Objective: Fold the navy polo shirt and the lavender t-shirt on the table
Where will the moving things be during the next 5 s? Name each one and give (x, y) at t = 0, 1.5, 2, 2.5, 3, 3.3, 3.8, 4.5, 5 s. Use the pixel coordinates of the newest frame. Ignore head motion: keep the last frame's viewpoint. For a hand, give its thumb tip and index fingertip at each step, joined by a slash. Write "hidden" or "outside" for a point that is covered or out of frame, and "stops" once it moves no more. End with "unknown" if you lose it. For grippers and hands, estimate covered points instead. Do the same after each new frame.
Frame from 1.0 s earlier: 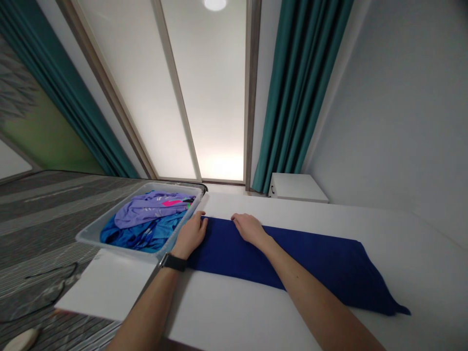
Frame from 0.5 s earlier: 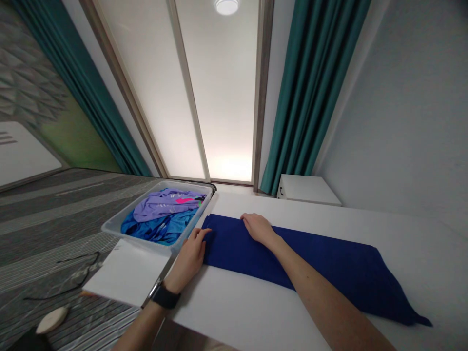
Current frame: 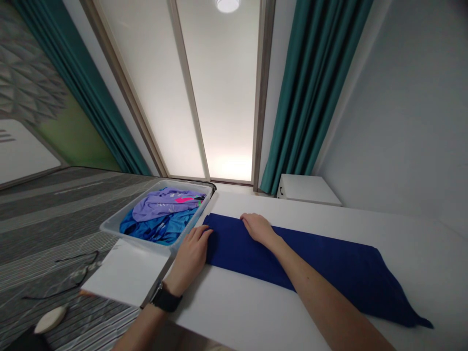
navy polo shirt: (292, 261) (285, 254) (281, 254) (280, 254) (279, 253) (277, 254) (280, 254) stops
left hand: (205, 240)/(215, 232) (284, 258)/(286, 236) (264, 226)/(265, 220) (253, 218)/(247, 224) (245, 214)/(240, 220) (242, 214)/(234, 222) (235, 212)/(226, 219) (279, 249)/(277, 231) (278, 249)/(276, 230)
right hand: (244, 220)/(240, 220) (308, 250)/(305, 233) (286, 256)/(287, 233) (286, 255)/(287, 233) unknown

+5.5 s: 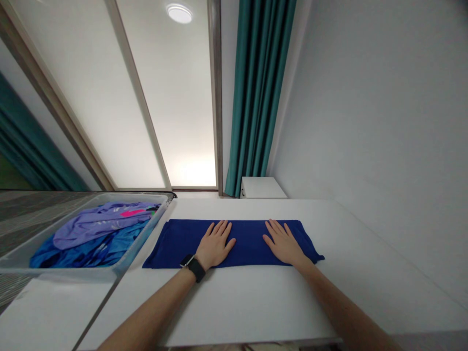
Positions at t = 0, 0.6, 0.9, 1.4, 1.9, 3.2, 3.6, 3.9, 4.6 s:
left hand: (234, 239)/(232, 225) (261, 247)/(261, 233) (262, 248)/(260, 232) (220, 237)/(218, 222) (202, 240)/(203, 226) (245, 261)/(251, 241) stops

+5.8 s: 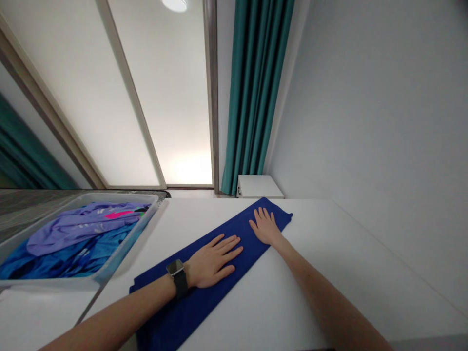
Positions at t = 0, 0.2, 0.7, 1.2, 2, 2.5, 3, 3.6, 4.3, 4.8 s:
navy polo shirt: (228, 251) (229, 250) (228, 252) (237, 252) (238, 256) (237, 258) (236, 250) (235, 244) stops
left hand: (233, 269)/(245, 250) (241, 268)/(248, 247) (225, 271)/(239, 251) (248, 263)/(246, 243) (220, 243)/(223, 229) (211, 236)/(217, 233) (210, 213)/(214, 211) (218, 214)/(226, 209) (217, 210)/(220, 211) (216, 206)/(219, 204)
right hand: (250, 221)/(255, 210) (247, 216)/(249, 207) (240, 220)/(249, 211) (230, 216)/(231, 205) (230, 225)/(233, 213) (226, 247)/(227, 228) (226, 249)/(224, 231) (229, 250)/(216, 238) (229, 247)/(214, 246) (229, 242)/(222, 245)

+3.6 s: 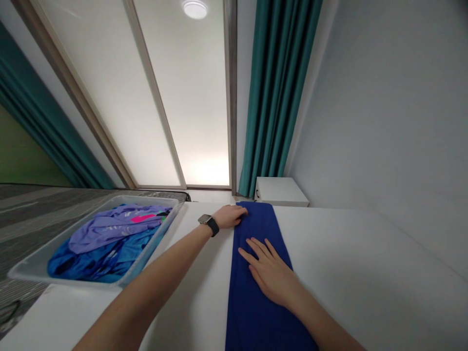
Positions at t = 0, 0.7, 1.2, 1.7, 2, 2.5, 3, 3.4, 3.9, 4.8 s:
left hand: (239, 221)/(247, 216) (238, 216)/(240, 218) (237, 212)/(239, 209) (243, 211)/(242, 214) (246, 207)/(243, 212) (245, 207)/(241, 200) (242, 202)/(236, 198) (248, 201)/(243, 207) (247, 200)/(245, 201) (243, 200)/(240, 200)
right hand: (253, 266)/(238, 250) (253, 263)/(236, 259) (252, 256)/(245, 259) (254, 253)/(248, 257) (252, 257)/(245, 261) (246, 261)/(242, 266) (242, 271)/(235, 265) stops

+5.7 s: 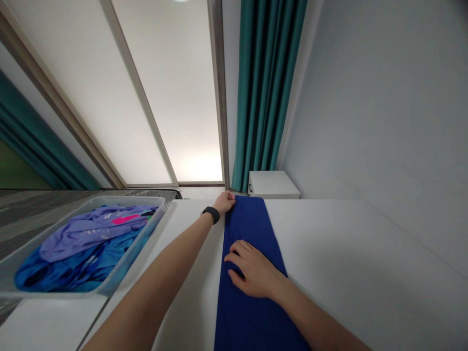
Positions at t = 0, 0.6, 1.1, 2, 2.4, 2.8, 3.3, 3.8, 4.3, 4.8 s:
navy polo shirt: (251, 254) (250, 256) (251, 259) (251, 255) (251, 257) (251, 266) (254, 272) (255, 280) stops
left hand: (235, 203)/(235, 200) (238, 218)/(242, 207) (224, 204)/(229, 200) (232, 197)/(234, 193) (230, 204)/(235, 200) (232, 225)/(236, 215) (230, 242)/(235, 233) (226, 296)/(233, 289) outside/(252, 347) outside
right hand: (230, 273)/(225, 265) (223, 307)/(215, 267) (223, 308)/(215, 268) (224, 306)/(215, 266) (223, 306)/(215, 268) (224, 306)/(215, 268) (240, 330)/(229, 284) (246, 346)/(234, 298) outside/(251, 321) outside

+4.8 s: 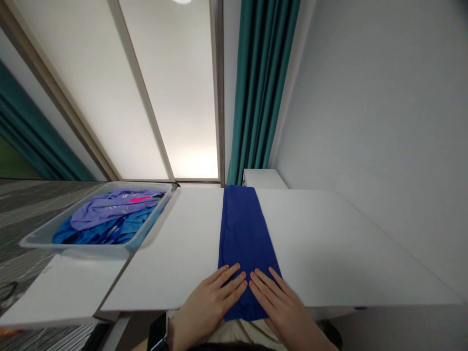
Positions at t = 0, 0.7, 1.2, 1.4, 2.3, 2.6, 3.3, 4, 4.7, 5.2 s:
navy polo shirt: (245, 240) (245, 246) (243, 231) (242, 232) (243, 231) (241, 231) (243, 230) stops
left hand: (225, 300)/(252, 285) (240, 261)/(238, 277) (232, 218)/(231, 221) (229, 217)/(231, 219) (228, 216)/(228, 223) (227, 212)/(228, 218) (251, 249)/(256, 230) (254, 257)/(258, 238) stops
right hand: (266, 307)/(245, 284) (259, 276)/(258, 280) (246, 228)/(245, 227) (245, 225)/(245, 227) (272, 240)/(267, 233) (266, 243)/(263, 233) (269, 242)/(266, 234) (270, 228)/(268, 219) (255, 215)/(254, 219) (258, 215)/(253, 216)

